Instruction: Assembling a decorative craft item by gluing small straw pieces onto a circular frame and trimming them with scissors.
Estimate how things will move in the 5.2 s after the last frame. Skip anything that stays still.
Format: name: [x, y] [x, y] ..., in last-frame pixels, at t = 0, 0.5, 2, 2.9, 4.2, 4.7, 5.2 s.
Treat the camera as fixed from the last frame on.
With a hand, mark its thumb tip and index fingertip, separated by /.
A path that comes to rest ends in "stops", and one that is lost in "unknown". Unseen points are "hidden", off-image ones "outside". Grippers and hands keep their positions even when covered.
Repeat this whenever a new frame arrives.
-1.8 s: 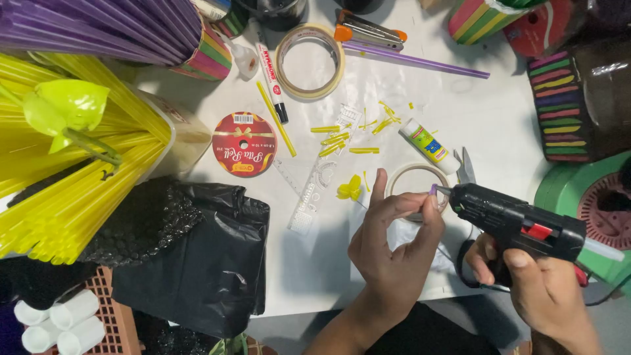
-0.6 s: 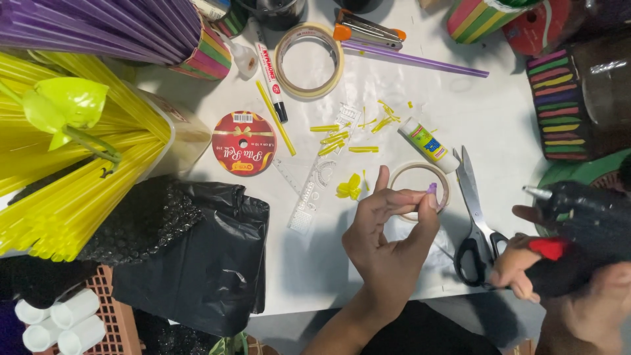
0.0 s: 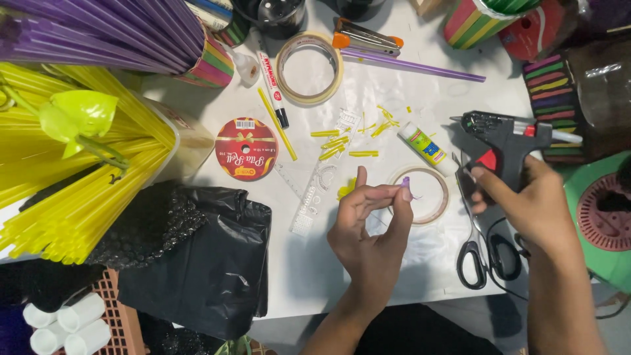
black hot glue gun: [508, 140] [499, 130] [491, 132] stops
small fringed purple straw piece: [405, 182] [410, 182] [454, 215] [448, 208] [445, 216] [347, 200] [394, 222]
left hand: [401, 192]/[388, 199] [406, 192]/[394, 195] [447, 220]/[443, 219] [437, 213]/[442, 219] [439, 219]/[413, 232] [338, 198]/[321, 211] [385, 224]/[362, 238]
right hand: [477, 171]/[483, 174] [490, 155]/[519, 142] [461, 223]/[464, 218] [451, 217]/[458, 213] [455, 230]/[457, 222] [400, 226]/[398, 215] [397, 224]/[402, 207]

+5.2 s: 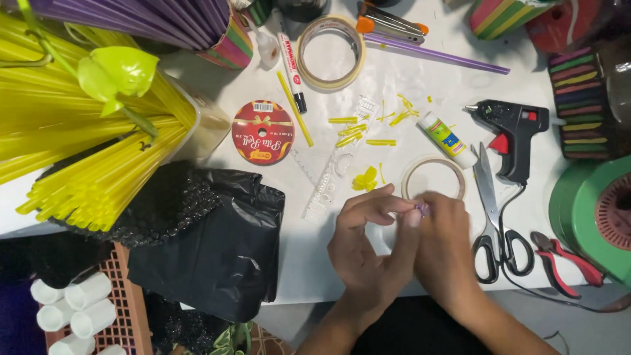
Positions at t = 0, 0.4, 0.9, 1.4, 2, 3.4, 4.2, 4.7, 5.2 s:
small fringed purple straw piece: [422, 209] [453, 226] [447, 220] [448, 219] [448, 215] [435, 203] [428, 195] [446, 209] [451, 208]
thin metal needle: hidden [499, 234] [483, 229] [480, 227] [481, 227] [466, 223] [505, 221] [484, 218] [482, 219]
left hand: [411, 211]/[388, 223] [442, 228]/[414, 229] [436, 224]/[407, 228] [437, 223]/[409, 227] [437, 221]/[411, 227] [427, 205]/[406, 215] [418, 198]/[399, 207] [437, 213]/[411, 218] [443, 213]/[415, 216]
right hand: [412, 217]/[417, 200] [531, 235]/[527, 234] [523, 230]/[516, 240] [516, 228]/[512, 235] [524, 229]/[518, 240] [502, 239]/[502, 242] [544, 227]/[540, 232] [521, 226]/[518, 231] [517, 223]/[517, 229]

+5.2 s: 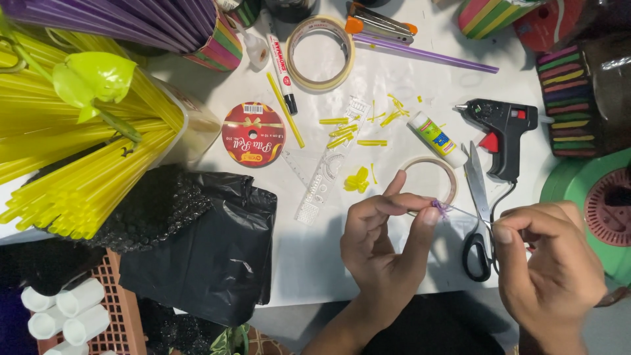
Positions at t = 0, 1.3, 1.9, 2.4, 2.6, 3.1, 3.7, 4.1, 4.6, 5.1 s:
small fringed purple straw piece: [439, 206] [433, 210] [433, 208] [438, 212] [439, 211] [443, 209] [459, 229] [452, 225] [456, 225] [461, 229]
thin metal needle: [471, 216] [461, 223] [464, 219] [475, 214] [476, 224] [505, 216] hidden hidden hidden hidden
left hand: [430, 211]/[403, 215] [420, 208]/[397, 210] [419, 205]/[395, 211] [430, 208]/[409, 212] [430, 210]/[410, 218] [426, 207]/[397, 213] [447, 225]/[413, 226] [449, 230]/[411, 228] [452, 236]/[425, 202] [458, 231]/[459, 227]
right hand: [506, 219]/[506, 226] [497, 236]/[489, 235] [501, 239]/[500, 231] [525, 223]/[520, 218] [539, 227]/[518, 235] [551, 209]/[530, 229] [464, 242]/[476, 229] [458, 230]/[461, 228] [465, 226]/[473, 226] [465, 233]/[468, 230]

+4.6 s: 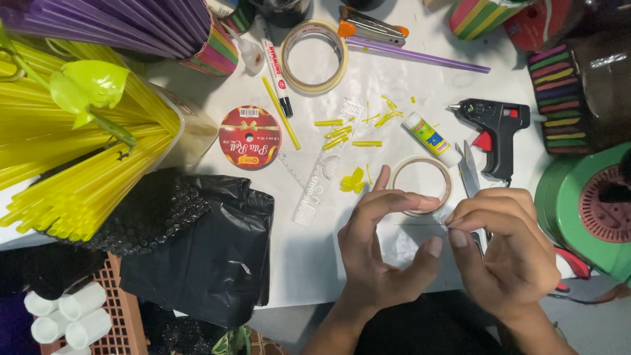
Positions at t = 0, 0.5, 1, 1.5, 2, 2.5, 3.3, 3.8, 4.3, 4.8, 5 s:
small fringed purple straw piece: [446, 225] [449, 229] [449, 239] [447, 246] [441, 246] [437, 236] [449, 159] [465, 120] [481, 134] [475, 160] [449, 162]
left hand: [437, 236]/[410, 203] [444, 231]/[445, 227] [442, 236]/[447, 235] [440, 246]/[441, 239] [436, 246]/[436, 243] [431, 240]/[428, 237] [442, 157]/[444, 161] [452, 107]/[456, 106] [469, 134]/[468, 116] [477, 164]/[477, 148] [444, 166]/[445, 153]
right hand: [454, 226]/[462, 225] [454, 233]/[457, 230] [452, 239]/[456, 234] [453, 254]/[459, 241] [453, 258]/[447, 249] [451, 254]/[445, 237] [454, 165]/[457, 161] [471, 131]/[477, 120] [490, 141]/[500, 136] [485, 169]/[529, 149] [455, 168]/[484, 152]

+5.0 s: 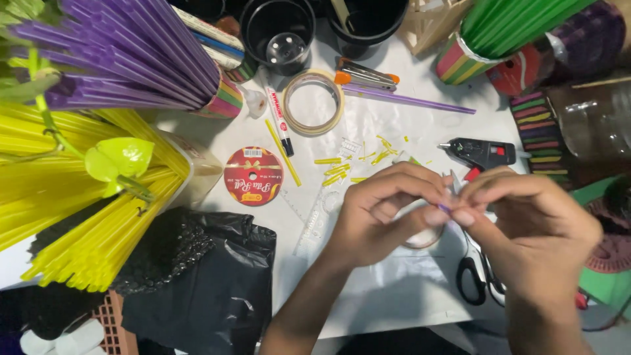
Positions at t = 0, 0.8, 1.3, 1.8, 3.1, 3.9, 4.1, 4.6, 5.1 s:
small fringed purple straw piece: [445, 210] [394, 207] [394, 204] [394, 208] [391, 207] [392, 203] [395, 195] [386, 198] [384, 197]
left hand: [440, 216]/[440, 204] [392, 211]/[399, 207] [390, 205]/[399, 206] [390, 211]/[400, 208] [385, 207]/[389, 212] [397, 215]/[393, 198] [396, 214]/[396, 193] [389, 203]/[388, 200] [388, 204]/[387, 200]
right hand: [451, 214]/[477, 199] [411, 203]/[402, 192] [399, 205]/[390, 199] [399, 207]/[392, 203] [389, 214]/[385, 189] [400, 205]/[407, 200] [405, 200]/[412, 195] [392, 202]/[396, 201] [394, 203]/[397, 202]

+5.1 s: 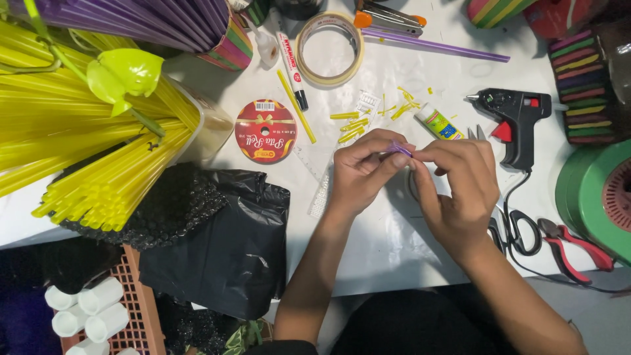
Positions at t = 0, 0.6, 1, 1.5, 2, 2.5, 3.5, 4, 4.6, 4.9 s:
small fringed purple straw piece: [401, 149] [398, 147] [397, 141] [395, 138] [395, 141] [406, 154] [410, 151] [409, 148] [407, 151] [400, 151]
thin metal needle: [430, 214] [430, 214] [430, 214] [430, 214] [429, 192] [428, 170] [430, 166] [424, 164] [424, 168] [421, 171]
left hand: [405, 157]/[404, 154] [402, 153]/[407, 148] [399, 149]/[400, 143] [393, 146]/[396, 142] [394, 149]/[398, 144] [408, 162]/[414, 157] [415, 161]/[421, 154] [412, 158]/[417, 151] [413, 159]/[416, 158] [412, 161]/[420, 159]
right hand: [413, 153]/[417, 152] [412, 151]/[413, 152] [414, 145]/[412, 146] [442, 223]/[447, 220] [472, 225]/[467, 221] [450, 178]/[447, 181] [449, 173]/[449, 179] [444, 176]/[444, 181] [441, 177]/[444, 183] [437, 180]/[439, 184]

